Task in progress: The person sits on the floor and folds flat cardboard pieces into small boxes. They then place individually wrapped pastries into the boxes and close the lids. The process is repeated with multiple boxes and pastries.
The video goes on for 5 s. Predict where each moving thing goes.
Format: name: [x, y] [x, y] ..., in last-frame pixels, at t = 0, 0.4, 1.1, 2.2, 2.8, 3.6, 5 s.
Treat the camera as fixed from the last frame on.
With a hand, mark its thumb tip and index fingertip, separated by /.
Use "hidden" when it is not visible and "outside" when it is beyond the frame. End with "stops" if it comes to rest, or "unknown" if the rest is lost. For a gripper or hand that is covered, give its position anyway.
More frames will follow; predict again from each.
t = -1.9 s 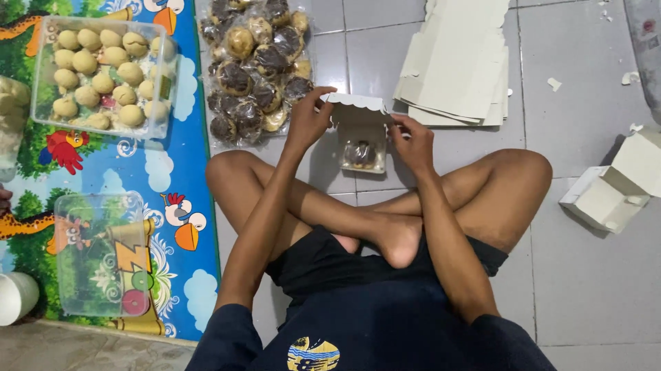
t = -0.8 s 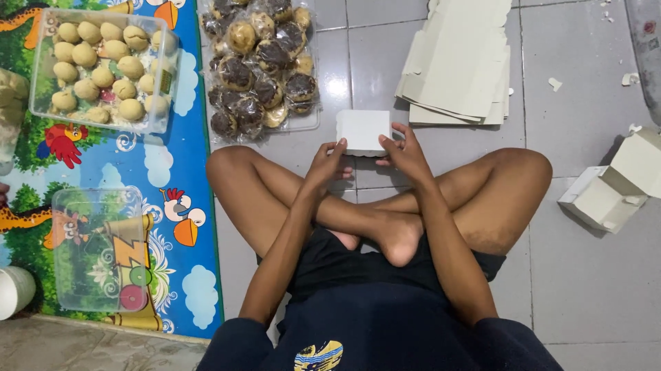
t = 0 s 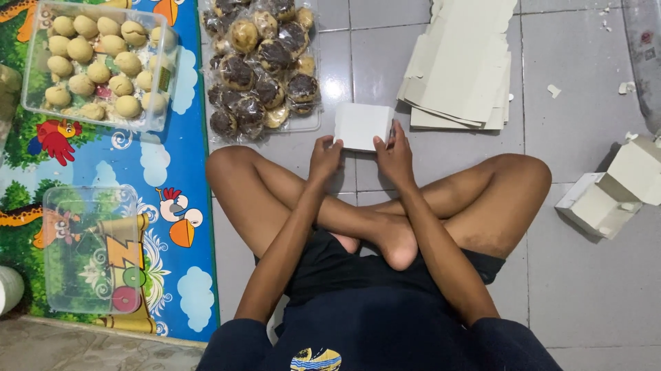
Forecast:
small white cardboard pastry box: [364, 128] [362, 124] [362, 121] [350, 17] [350, 5] stops
foldable white cardboard box blank with scalloped edge: [462, 62] [462, 62] [462, 62] [462, 62] [462, 62] [461, 52] [572, 56]
left hand: [340, 141]/[332, 138] [343, 138]/[340, 118] [345, 146]/[337, 116] [339, 149]/[330, 127] [339, 152]/[335, 128] [334, 147]/[329, 127] [344, 145]/[346, 130]
right hand: [378, 138]/[397, 124] [353, 148]/[389, 113] [371, 147]/[364, 115] [345, 38]/[327, 17] [384, 48]/[400, 6] [422, 109]/[424, 98] [547, 121]/[542, 112]

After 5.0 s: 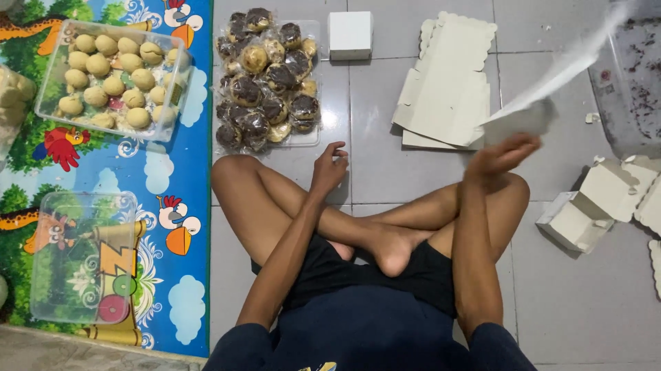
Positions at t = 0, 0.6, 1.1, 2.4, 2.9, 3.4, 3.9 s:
foldable white cardboard box blank with scalloped edge: [542, 88] [344, 121] [356, 125] [364, 116] [362, 114] [360, 113] [366, 115]
left hand: [343, 159]/[345, 145] [294, 134]/[319, 147] [330, 148]/[327, 152] [353, 170]/[341, 163] [367, 171]/[365, 168] [360, 159]/[359, 158] [368, 164]/[368, 155]
right hand: [524, 140]/[519, 134] [360, 162]/[359, 160] [399, 126]/[400, 121] [381, 150]/[379, 143] [377, 159]/[370, 146] [379, 160]/[380, 163] [375, 157]/[375, 164]

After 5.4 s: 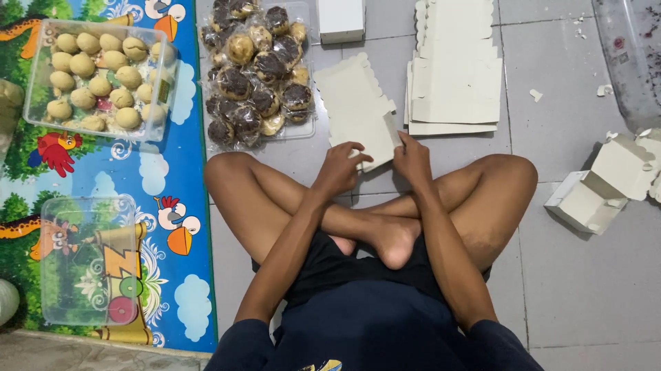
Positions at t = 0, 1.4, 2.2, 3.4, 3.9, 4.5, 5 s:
foldable white cardboard box blank with scalloped edge: [357, 111] [327, 145] [332, 145] [338, 144] [337, 146] [337, 146] [335, 151]
left hand: [352, 169]/[370, 162] [359, 145]/[359, 135] [365, 150]/[365, 140] [369, 153]/[371, 141] [370, 152]/[370, 149] [367, 150]/[368, 145] [369, 158]/[374, 153]
right hand: [400, 147]/[397, 133] [373, 145]/[377, 137] [373, 144]/[374, 146] [374, 145]/[381, 154] [375, 153]/[381, 157] [369, 147]/[375, 149] [394, 133]/[393, 136]

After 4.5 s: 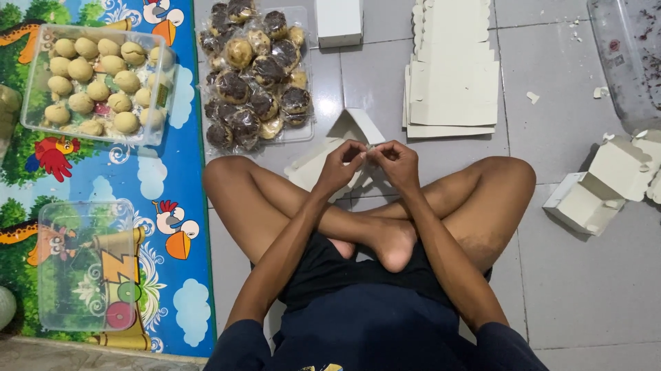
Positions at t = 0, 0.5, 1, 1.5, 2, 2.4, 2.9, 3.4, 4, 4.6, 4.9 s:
foldable white cardboard box blank with scalloped edge: [335, 149] [333, 154] [364, 161] [373, 101] [357, 121] [357, 127] [360, 133] [356, 139] [351, 130] [344, 128] [331, 129]
left hand: [365, 152]/[366, 148] [367, 160]/[372, 155] [390, 182]/[391, 177] [318, 129]/[334, 127] [340, 143]/[318, 136] [347, 153]/[336, 128] [344, 137]/[341, 137] [334, 138]/[332, 129] [321, 130]/[331, 140] [366, 146]/[362, 141] [347, 141]/[347, 137]
right hand: [367, 150]/[373, 152] [392, 135]/[391, 139] [416, 140]/[416, 121] [403, 142]/[410, 132] [379, 140]/[400, 128] [377, 152]/[388, 126] [379, 154]/[370, 141] [376, 140]/[373, 136] [376, 154]/[372, 134] [361, 155]/[368, 140] [364, 148]/[374, 143]

